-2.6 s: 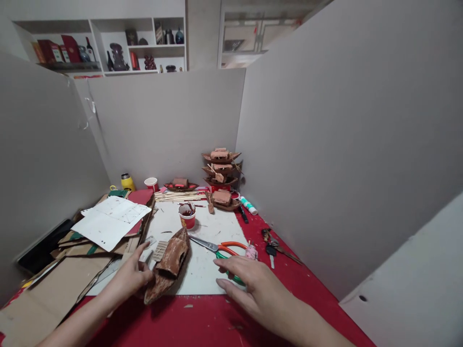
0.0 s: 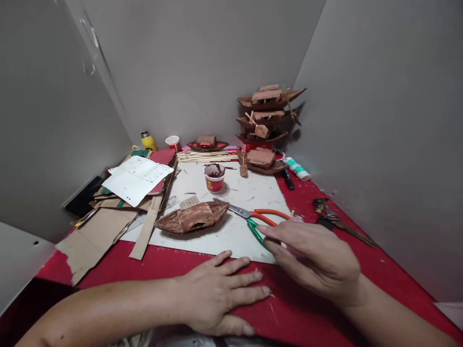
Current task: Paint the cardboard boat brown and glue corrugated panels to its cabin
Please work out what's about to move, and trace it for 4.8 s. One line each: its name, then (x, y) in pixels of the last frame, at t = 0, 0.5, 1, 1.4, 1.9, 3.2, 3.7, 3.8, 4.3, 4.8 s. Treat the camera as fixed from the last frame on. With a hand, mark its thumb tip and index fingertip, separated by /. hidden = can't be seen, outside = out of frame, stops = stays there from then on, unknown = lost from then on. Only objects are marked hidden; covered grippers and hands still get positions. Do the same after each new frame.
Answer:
brown cardboard boat with corrugated panel: (193, 218) (193, 218) (193, 218) (193, 218) (193, 219) (220, 230) (218, 219) (207, 219) (182, 218) (182, 215)
pink hot glue gun: (297, 220) (297, 220) (297, 220) (297, 220) (297, 220) (297, 220) (297, 220) (297, 220) (308, 247) (316, 227)
left hand: (258, 340)/(270, 291) (219, 339)/(241, 313) (210, 320)/(214, 315) (161, 210)/(156, 196) (172, 215)/(164, 203) (193, 198)/(192, 195) (192, 191)/(207, 187) (187, 188)/(205, 187) (167, 182)/(195, 186) (167, 184)/(185, 184)
right hand: (269, 242)/(257, 232) (266, 242)/(255, 236) (265, 246)/(253, 238) (263, 246)/(251, 237) (285, 219)/(277, 224) (243, 265)/(256, 195) (239, 262)/(261, 190) (241, 275)/(260, 192) (311, 257)/(304, 237) (331, 238)/(324, 214)

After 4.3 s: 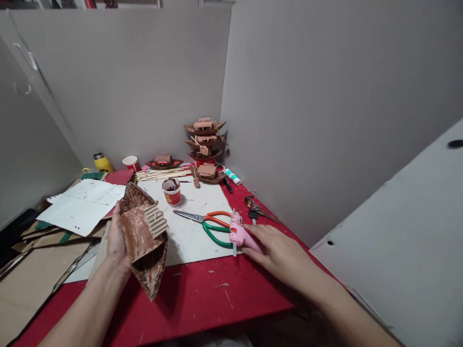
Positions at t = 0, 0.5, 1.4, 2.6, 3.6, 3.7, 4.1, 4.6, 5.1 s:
brown cardboard boat with corrugated panel: (143, 237) (140, 235) (123, 235) (118, 240) (121, 242) (121, 243) (123, 243) (123, 243) (131, 247)
scissors with green and orange handles: (205, 221) (205, 221) (203, 221) (201, 263) (186, 266) (188, 266) (191, 267) (194, 268) (194, 264)
pink hot glue gun: (242, 236) (245, 219) stops
left hand: (124, 203)/(153, 203) (124, 204)/(144, 202) (99, 203)/(121, 193) (87, 207)/(120, 196) (90, 208)/(113, 196) (91, 208)/(115, 197) (93, 208)/(116, 198) (94, 208)/(118, 196) (104, 208)/(129, 196)
right hand: (245, 243)/(241, 230) (255, 226)/(249, 210) (220, 231)/(215, 228) (198, 310)/(200, 282) (178, 300)/(194, 291) (177, 293)/(195, 290) (177, 290)/(197, 290) (181, 287)/(202, 290) (181, 286)/(190, 282)

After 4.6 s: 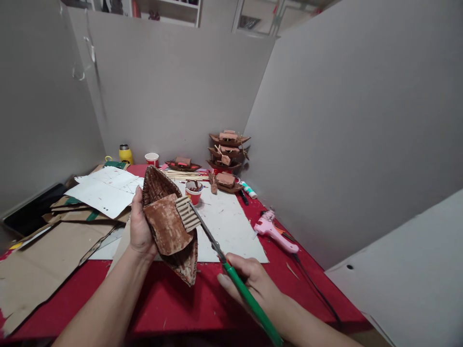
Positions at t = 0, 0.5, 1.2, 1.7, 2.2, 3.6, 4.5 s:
brown cardboard boat with corrugated panel: (169, 225) (175, 230) (178, 231) (171, 227) (169, 223) stops
scissors with green and orange handles: (225, 263) (224, 259) (228, 262) (247, 261) (229, 272) (227, 273) (231, 273)
left hand: (142, 188)/(163, 182) (152, 190)/(171, 184) (154, 190)/(174, 186) (146, 189)/(175, 185) (135, 189)/(160, 185) (135, 191)/(160, 182) (133, 191)/(156, 183)
right hand: (215, 278)/(234, 285) (215, 277)/(220, 275) (217, 272)/(234, 282) (238, 274)/(244, 281) (222, 295)/(221, 289) (223, 290)/(224, 296) (223, 284)/(233, 298)

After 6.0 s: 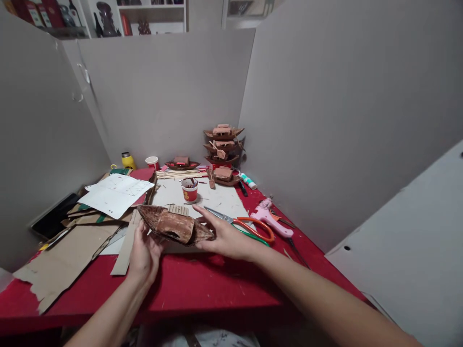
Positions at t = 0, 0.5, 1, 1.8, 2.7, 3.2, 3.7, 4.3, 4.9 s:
brown cardboard boat with corrugated panel: (176, 227) (181, 236) (183, 233) (183, 234) (184, 229) (187, 232) (187, 232) (196, 254) (183, 230)
left hand: (145, 221)/(155, 214) (154, 218)/(154, 214) (173, 226)/(182, 213) (170, 245)/(182, 216) (148, 196)/(152, 207) (133, 192)/(136, 202) (146, 203)/(140, 214) (168, 245)/(178, 244) (162, 224)/(165, 227)
right hand: (199, 247)/(193, 206) (208, 248)/(195, 214) (196, 257)/(184, 213) (197, 251)/(183, 220) (199, 241)/(187, 213) (216, 212)/(210, 215) unknown

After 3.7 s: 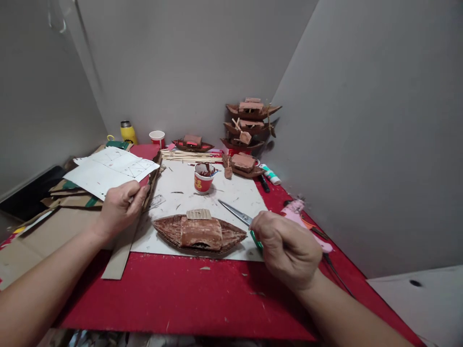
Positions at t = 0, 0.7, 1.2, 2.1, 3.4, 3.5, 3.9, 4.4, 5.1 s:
brown cardboard boat with corrugated panel: (200, 234) (213, 270) (194, 235) (194, 221) stops
pink hot glue gun: (297, 216) (297, 216) (297, 216) (297, 216) (297, 216) (303, 217) (301, 213) (408, 231) (250, 271)
tiny cardboard strip: hidden hidden hidden (212, 248) (213, 259) (207, 249) (204, 255) (199, 248) (194, 240)
left hand: (147, 191)/(139, 205) (175, 251)/(187, 250) (167, 222)/(170, 225) (166, 208)/(167, 202) (217, 262)/(211, 259) (210, 255)/(205, 245) (210, 258)/(205, 258) (199, 250)/(196, 250) (187, 248)/(191, 246)

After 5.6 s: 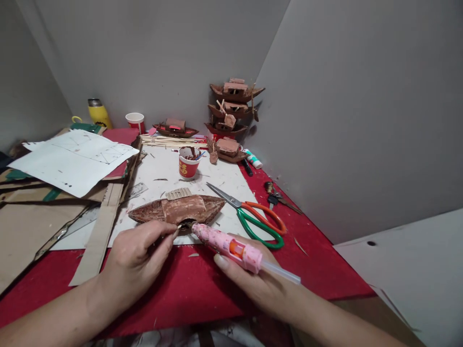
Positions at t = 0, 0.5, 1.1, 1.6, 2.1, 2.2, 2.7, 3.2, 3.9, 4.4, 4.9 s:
pink hot glue gun: (230, 248) (238, 248) (250, 253) (286, 243) (318, 233) (324, 232) (329, 217) (293, 222) stops
tiny cardboard strip: (179, 227) (179, 228) (178, 228) (194, 222) (195, 222) (195, 222) (194, 218) (198, 215) (199, 225) (192, 221) (189, 222)
left hand: (171, 236)/(177, 235) (173, 236)/(178, 235) (172, 235)/(176, 234) (185, 233)/(191, 229) (187, 231)/(192, 228) (187, 231)/(192, 228) (186, 229)/(191, 225) (192, 222)/(196, 218) (188, 238)/(195, 223) (161, 237)/(158, 193) (174, 231)/(170, 189)
right hand: (214, 258)/(197, 230) (221, 256)/(203, 228) (231, 261)/(212, 231) unknown

